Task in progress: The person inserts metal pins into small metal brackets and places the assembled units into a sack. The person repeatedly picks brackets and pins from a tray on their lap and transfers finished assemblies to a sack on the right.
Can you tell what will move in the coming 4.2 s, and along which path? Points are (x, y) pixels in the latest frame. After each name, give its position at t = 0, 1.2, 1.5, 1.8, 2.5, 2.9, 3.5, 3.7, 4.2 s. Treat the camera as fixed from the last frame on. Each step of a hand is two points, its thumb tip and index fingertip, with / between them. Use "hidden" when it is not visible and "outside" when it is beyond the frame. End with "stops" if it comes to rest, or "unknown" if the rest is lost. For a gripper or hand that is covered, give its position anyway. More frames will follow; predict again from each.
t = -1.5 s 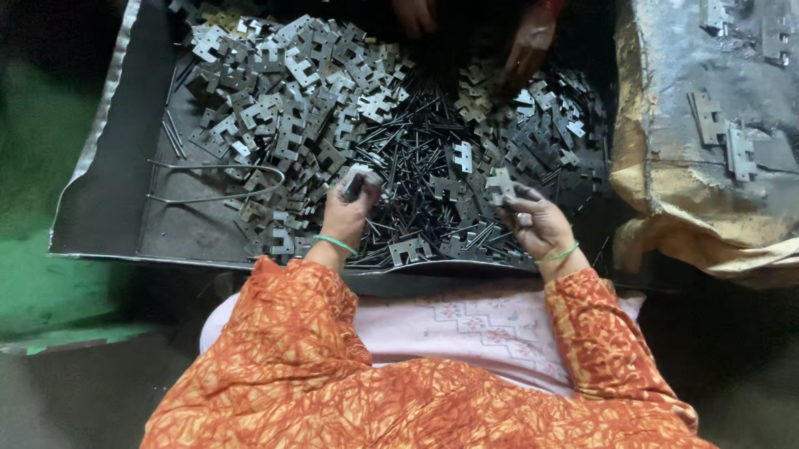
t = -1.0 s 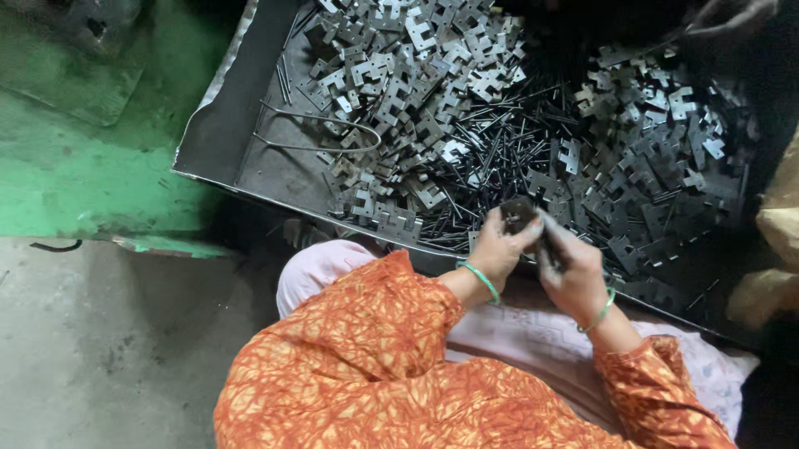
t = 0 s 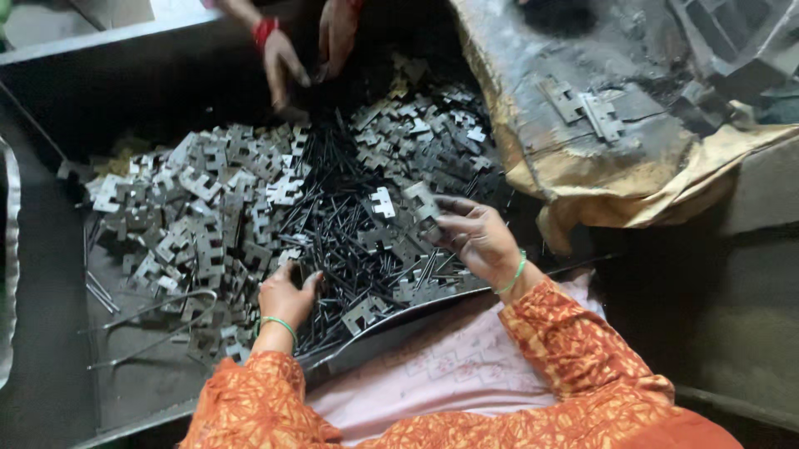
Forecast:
notched metal hinge leaf: (424, 203) (483, 163) (483, 163) (483, 163) hidden hidden hidden hidden hidden
notched metal hinge leaf: (415, 211) (567, 93) hidden hidden hidden hidden hidden hidden hidden
notched metal hinge leaf: hidden (394, 225) (438, 201) (467, 196) (442, 215) (556, 82) (576, 96) stops
notched metal hinge leaf: (290, 261) (261, 253) (316, 232) (353, 217) (436, 220) (547, 87) (569, 101) stops
notched metal hinge leaf: hidden hidden hidden hidden hidden hidden hidden (437, 251) (480, 197)
notched metal hinge leaf: hidden hidden hidden hidden hidden hidden (233, 247) (370, 256) (359, 245)
left hand: (314, 273)/(296, 266) (269, 249)/(273, 242) (361, 232)/(355, 227) (353, 211)/(353, 209) (347, 241)/(333, 218) (321, 251)/(318, 241) (229, 245)/(240, 224) (366, 259)/(359, 250) (355, 251)/(353, 246)
right hand: (447, 214)/(438, 196) (404, 237)/(377, 216) (442, 221)/(433, 201) (464, 202)/(460, 187) (431, 225)/(423, 206) (560, 110)/(556, 74) (442, 269)/(435, 250) (445, 266)/(433, 247) (481, 206)/(468, 179)

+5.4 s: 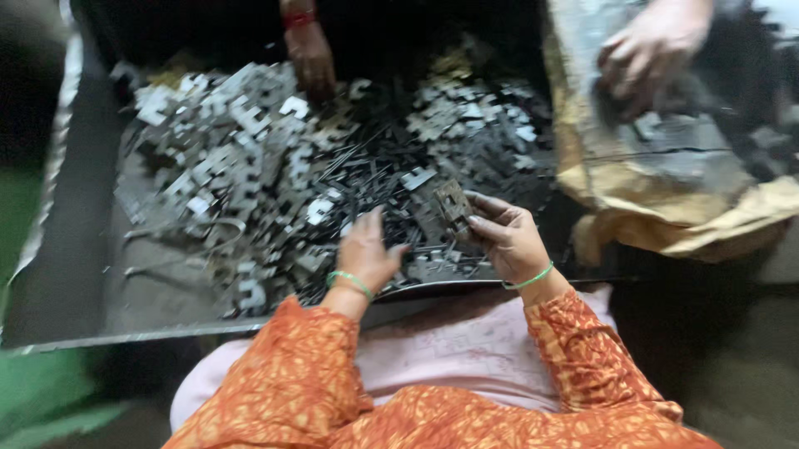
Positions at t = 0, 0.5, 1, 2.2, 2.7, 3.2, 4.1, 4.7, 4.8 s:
notched metal hinge leaf: (454, 203) (642, 122) (654, 124) hidden hidden hidden hidden hidden hidden
notched metal hinge leaf: (443, 208) (633, 125) (646, 127) hidden hidden hidden hidden hidden hidden
notched metal hinge leaf: hidden hidden (345, 210) (338, 216) (392, 231) (612, 109) hidden hidden hidden
notched metal hinge leaf: hidden hidden hidden (460, 201) (407, 248) (623, 106) hidden hidden hidden
notched metal hinge leaf: hidden hidden hidden hidden hidden hidden (449, 214) (465, 200) (439, 203)
notched metal hinge leaf: hidden hidden hidden hidden hidden hidden (386, 227) (299, 209) (333, 226)
left hand: (395, 250)/(382, 217) (358, 224)/(359, 216) (338, 233)/(332, 214) (343, 200)/(349, 201) (392, 223)/(418, 227) (288, 233)/(285, 230) (380, 232)/(375, 226) (325, 198)/(331, 198) (346, 208)/(354, 203)
right hand: (478, 217)/(472, 191) (625, 140)/(623, 111) (446, 233)/(448, 203) (481, 189)/(481, 184) (421, 260)/(402, 232) (620, 136)/(637, 95) (451, 224)/(445, 210) (480, 206)/(478, 185) (452, 215)/(448, 196)

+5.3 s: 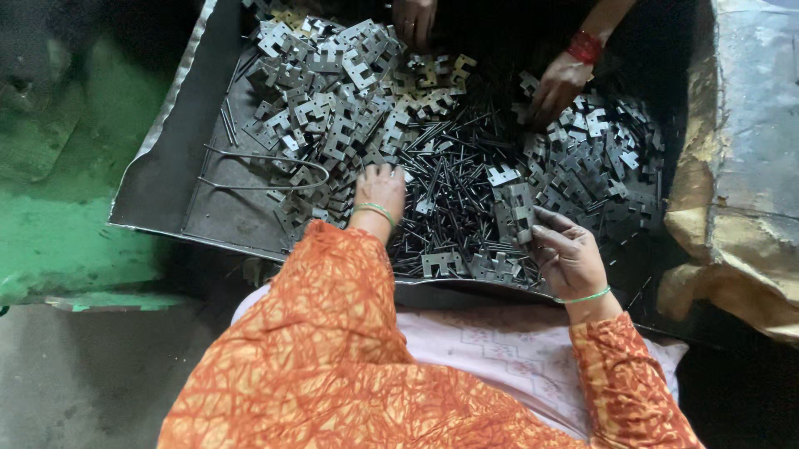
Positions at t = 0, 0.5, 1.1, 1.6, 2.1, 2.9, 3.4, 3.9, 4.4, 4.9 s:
notched metal hinge leaf: (521, 211) outside outside outside outside hidden hidden hidden hidden hidden
notched metal hinge leaf: (507, 215) (779, 154) outside outside outside hidden hidden hidden hidden hidden
notched metal hinge leaf: hidden hidden hidden (498, 227) (550, 234) (492, 225) (613, 206) outside hidden hidden
notched metal hinge leaf: hidden hidden (427, 213) (381, 188) (447, 197) (482, 228) (600, 206) hidden hidden hidden
notched metal hinge leaf: hidden hidden hidden hidden hidden hidden hidden (377, 203) (406, 211) (430, 217)
left hand: (411, 187)/(405, 174) (388, 202)/(395, 187) (425, 210)/(423, 204) (380, 183)/(380, 155) (446, 192)/(448, 187) (455, 238)/(440, 223) (390, 221)/(384, 207) (353, 192)/(370, 188) (410, 241)/(412, 239) (432, 247)/(433, 250)
right hand: (536, 229)/(530, 209) (774, 194)/outside (516, 239)/(504, 211) (494, 241)/(498, 231) (552, 230)/(549, 214) (503, 244)/(501, 214) (633, 223)/(622, 197) outside (772, 173)/outside (502, 181)/(489, 160)

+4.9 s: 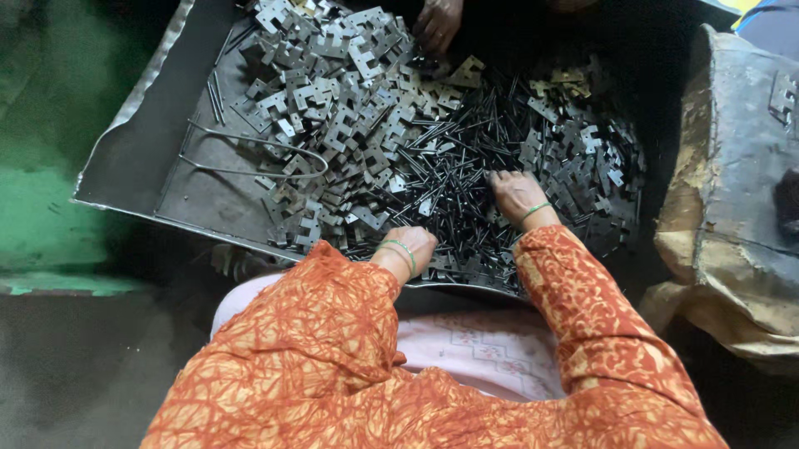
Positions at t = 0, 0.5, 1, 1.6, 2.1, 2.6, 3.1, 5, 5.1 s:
notched metal hinge leaf: hidden (587, 234) (589, 237) (496, 238) (798, 217) (783, 221) hidden hidden hidden
notched metal hinge leaf: (423, 216) (440, 222) (465, 215) (463, 216) (590, 218) (774, 220) hidden hidden hidden
left hand: (422, 247)/(422, 249) (453, 233)/(436, 218) (482, 231)/(474, 216) (477, 211)/(478, 219) (431, 262)/(435, 258) (436, 264)/(448, 255) (437, 244)/(447, 233) (369, 223)/(369, 218) (373, 225)/(371, 220)
right hand: (496, 187)/(485, 165) (597, 237)/(596, 224) (593, 234)/(596, 219) (488, 249)/(492, 213) (784, 239)/(798, 215) (509, 268)/(497, 260) (526, 253)/(527, 236) unknown

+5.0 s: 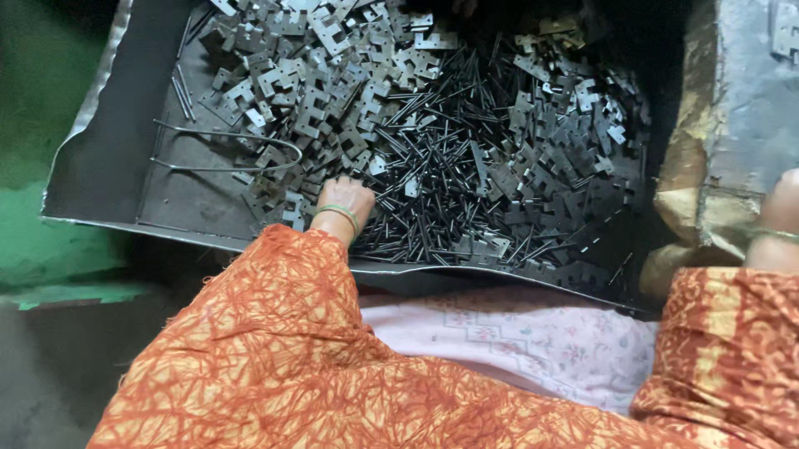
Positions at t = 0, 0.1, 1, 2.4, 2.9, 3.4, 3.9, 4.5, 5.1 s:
notched metal hinge leaf: hidden hidden (537, 198) hidden outside outside hidden hidden hidden
notched metal hinge leaf: hidden hidden hidden hidden hidden (543, 180) (528, 171) outside outside
notched metal hinge leaf: hidden hidden hidden hidden (407, 169) (430, 158) (416, 167) outside (798, 169)
left hand: (361, 204)/(361, 199) (365, 206)/(363, 201) (419, 210)/(417, 207) (376, 200)/(374, 201) (395, 148)/(410, 159) (438, 168)/(419, 162) (436, 155)/(442, 156) (359, 210)/(361, 191) (376, 141)/(385, 133)

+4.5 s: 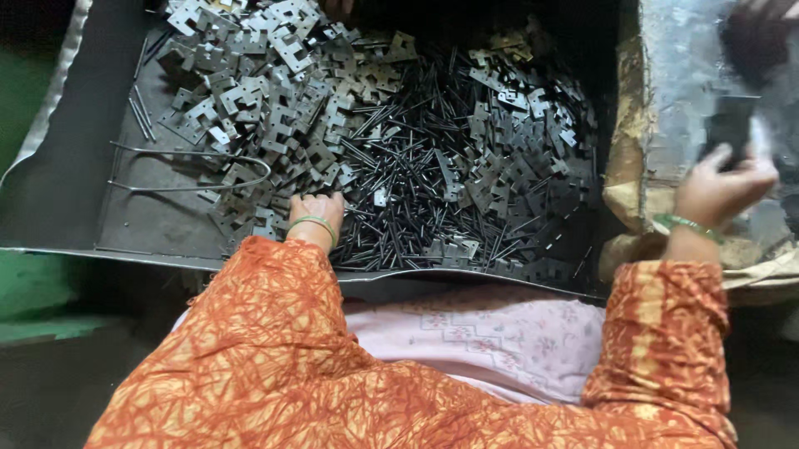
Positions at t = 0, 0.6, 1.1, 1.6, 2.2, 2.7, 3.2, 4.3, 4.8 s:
notched metal hinge leaf: (737, 127) (725, 159) (725, 159) (725, 159) (725, 159) hidden hidden hidden hidden
notched metal hinge leaf: (723, 127) (717, 160) (717, 160) (717, 160) (717, 160) hidden hidden hidden hidden
notched metal hinge leaf: hidden hidden (508, 192) (497, 174) (498, 185) (723, 136) (700, 142) hidden hidden
notched metal hinge leaf: hidden (349, 170) (340, 176) (332, 182) (485, 189) (707, 137) (691, 143) hidden hidden
notched metal hinge leaf: hidden hidden hidden hidden hidden hidden (292, 149) (406, 216) (511, 184)
notched metal hinge leaf: hidden hidden hidden hidden hidden hidden hidden (420, 232) (524, 180)
left hand: (330, 222)/(331, 204) (341, 152)/(351, 145) (383, 208)/(379, 205) (350, 155)/(353, 154) (336, 233)/(332, 200) (328, 224)/(331, 225) (298, 156)/(297, 133) (387, 189)/(411, 194) (337, 184)/(332, 158)
right hand: (722, 146)/(759, 124) (498, 206)/(505, 191) (513, 200)/(508, 181) (507, 177)/(512, 155) (500, 209)/(494, 182) (695, 160)/(718, 114) (393, 208)/(390, 197) (429, 238)/(428, 219) (531, 200)/(529, 194)

